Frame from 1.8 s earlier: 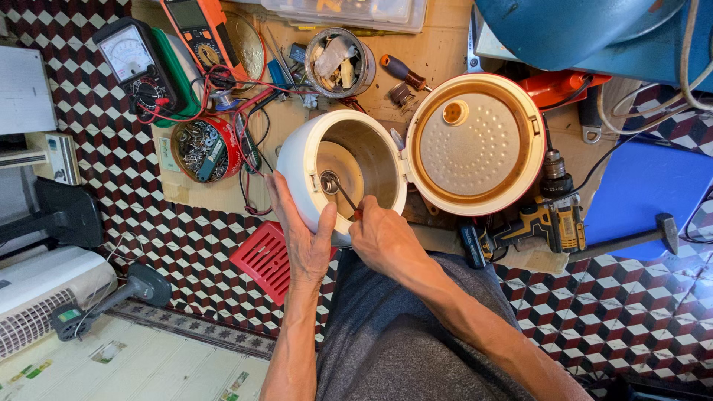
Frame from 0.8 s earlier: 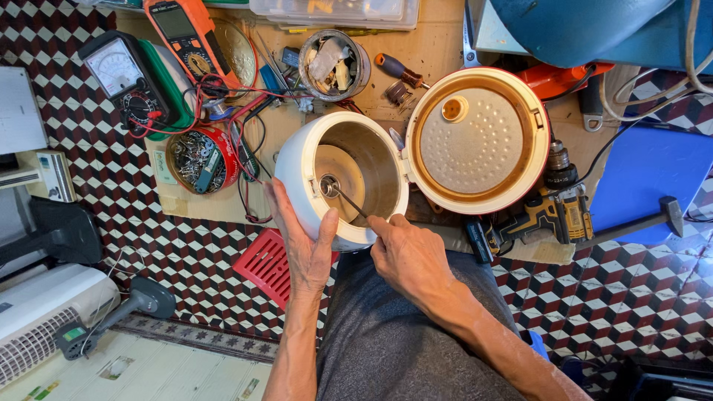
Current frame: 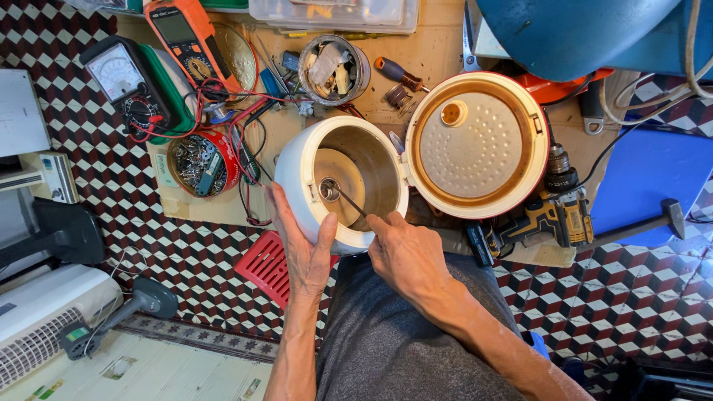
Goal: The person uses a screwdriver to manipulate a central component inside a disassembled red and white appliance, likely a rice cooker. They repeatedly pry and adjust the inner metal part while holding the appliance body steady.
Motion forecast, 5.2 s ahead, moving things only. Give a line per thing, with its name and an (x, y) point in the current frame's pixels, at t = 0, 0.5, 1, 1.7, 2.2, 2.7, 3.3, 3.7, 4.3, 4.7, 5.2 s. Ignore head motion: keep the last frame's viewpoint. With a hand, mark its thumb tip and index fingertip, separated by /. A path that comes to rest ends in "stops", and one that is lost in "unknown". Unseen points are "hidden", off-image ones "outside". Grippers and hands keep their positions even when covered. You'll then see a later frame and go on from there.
screwdriver with red wooden handle: (368, 217) (366, 216) (367, 210) (376, 196) (378, 205) (365, 216) (358, 213) (357, 211) (365, 211) (365, 206) (363, 204)
left hand: (334, 218)/(274, 186) (333, 218)/(273, 185) (334, 218)/(275, 185) (332, 218)/(276, 182) (342, 220)/(286, 180) (319, 211)/(265, 170) (323, 210)/(269, 173) (324, 211)/(271, 174) (244, 156)/(266, 154) (296, 184)/(305, 177) (273, 218)/(279, 208)
right hand: (375, 242)/(371, 217) (374, 242)/(371, 218) (374, 229)/(372, 218) (385, 206)/(375, 194) (396, 225)/(386, 209) (370, 222)/(366, 213) (363, 219)/(357, 208) (364, 219)/(359, 207) (368, 215)/(361, 211) (372, 211)/(365, 208) (366, 208)/(365, 210)

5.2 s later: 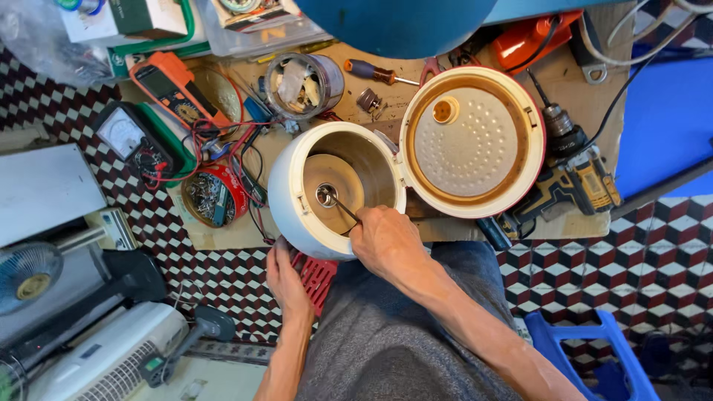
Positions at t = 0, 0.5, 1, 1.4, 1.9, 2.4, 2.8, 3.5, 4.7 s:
red and white rice cooker: (352, 186) (332, 201) (324, 199) (321, 205) (318, 214) (322, 206) (318, 203) (320, 202) (353, 166)
screwdriver with red wooden handle: (359, 222) (356, 220) (354, 214) (358, 218) (355, 206) (359, 210) (354, 203) (314, 182) (331, 174)
left hand: (280, 247)/(286, 235) (321, 247)/(267, 224) (296, 234)/(257, 214) (294, 232)/(259, 213) (303, 235)/(268, 225) (335, 243)/(278, 239) (315, 237)/(261, 216) (306, 217)/(263, 182) (350, 167)/(332, 155)
right hand: (362, 225)/(363, 227) (362, 232)/(365, 225) (367, 230)/(362, 217) (366, 230)/(367, 221) (369, 216)/(370, 210) (364, 219)/(368, 210) (366, 219)/(362, 200) (310, 192)/(311, 174) (330, 178)/(331, 165)

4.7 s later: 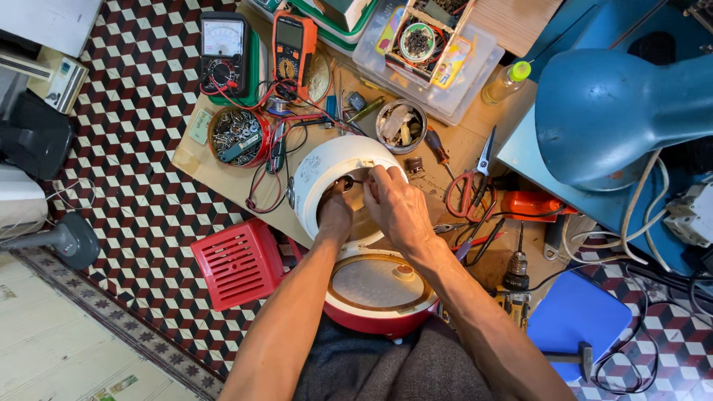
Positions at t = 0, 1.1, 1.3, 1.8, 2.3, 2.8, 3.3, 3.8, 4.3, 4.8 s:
screwdriver with red wooden handle: (371, 185) (379, 175) (376, 178) (359, 175) (348, 178) (344, 178) (343, 178) (343, 176) (337, 176) (336, 182)
left hand: (348, 198)/(341, 180) (349, 196)/(351, 193) (360, 207)/(362, 202) (330, 189)/(303, 151) (333, 189)/(304, 153) stops
right hand: (368, 187)/(375, 179) (376, 172)/(382, 162) (374, 177)/(379, 169) (355, 176)/(365, 165) (346, 182)/(355, 169) (350, 189)/(346, 172) (350, 189)/(351, 174) (347, 182)/(350, 171) (338, 176)/(338, 164) (338, 181)/(340, 174)

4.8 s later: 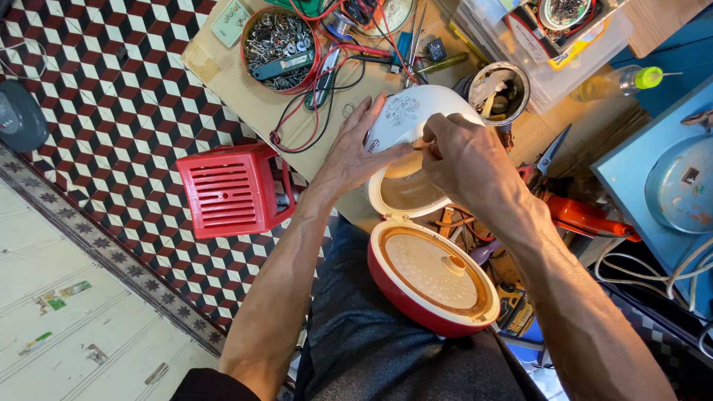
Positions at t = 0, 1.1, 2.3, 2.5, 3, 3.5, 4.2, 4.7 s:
left hand: (408, 155)/(379, 93) (407, 159)/(379, 95) (419, 148)/(425, 120) (421, 151)/(426, 127) (418, 152)/(424, 129) (420, 151)/(423, 128) (397, 138)/(423, 122) (398, 138)/(426, 121)
right hand: (430, 148)/(434, 138) (439, 154)/(444, 148) (418, 137)/(437, 123) (423, 131)/(439, 122) (420, 138)/(439, 131) (415, 137)/(437, 125) (426, 132)/(448, 127) (431, 129)/(461, 134)

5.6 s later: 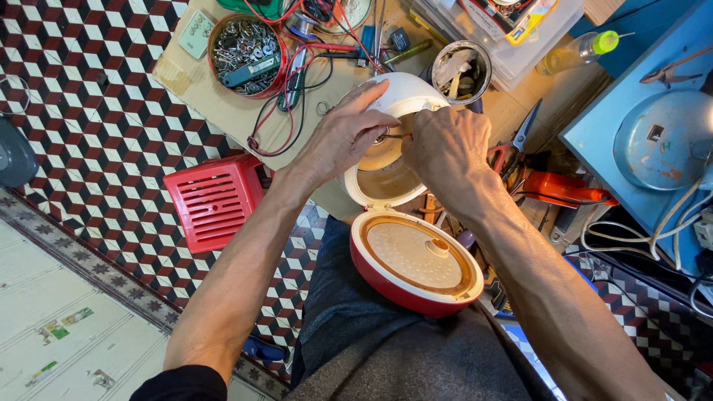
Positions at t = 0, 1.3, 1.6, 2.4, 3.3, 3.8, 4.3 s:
red and white rice cooker: (391, 148) (394, 152) (398, 149) (398, 151) (400, 150) (406, 146) (409, 145)
screwdriver with red wooden handle: (404, 136) hidden hidden hidden hidden (386, 126) (387, 128)
left hand: (383, 135)/(393, 123) (401, 144)/(381, 92) (392, 136)/(376, 91) (394, 140)/(377, 116) (387, 134)/(372, 109) (397, 136)/(384, 95) (401, 136)/(386, 96)
right hand: (414, 135)/(427, 141) (384, 129)/(384, 113) (371, 123)/(378, 100) (377, 130)/(387, 118) (357, 119)/(374, 96) (394, 194)/(394, 149) (387, 191)/(389, 145)

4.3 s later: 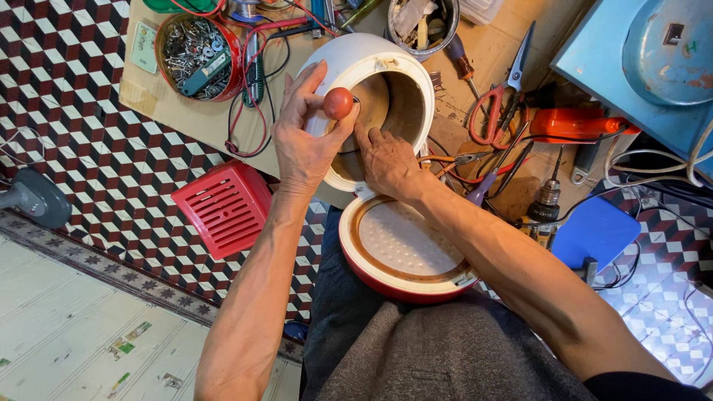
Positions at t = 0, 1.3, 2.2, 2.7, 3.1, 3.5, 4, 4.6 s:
screwdriver with red wooden handle: (339, 107) (342, 96) (341, 103) (341, 106) (339, 101) (341, 98) (346, 95) (350, 97)
left hand: (356, 111)/(327, 71) (358, 107)/(337, 103) (361, 110)/(341, 93) (353, 110)/(334, 91) (354, 110)/(337, 83) (358, 112)/(341, 91) (358, 113)/(340, 87) (358, 113)/(345, 91)
right hand: (372, 166)/(361, 117) (390, 133)/(382, 117) unknown

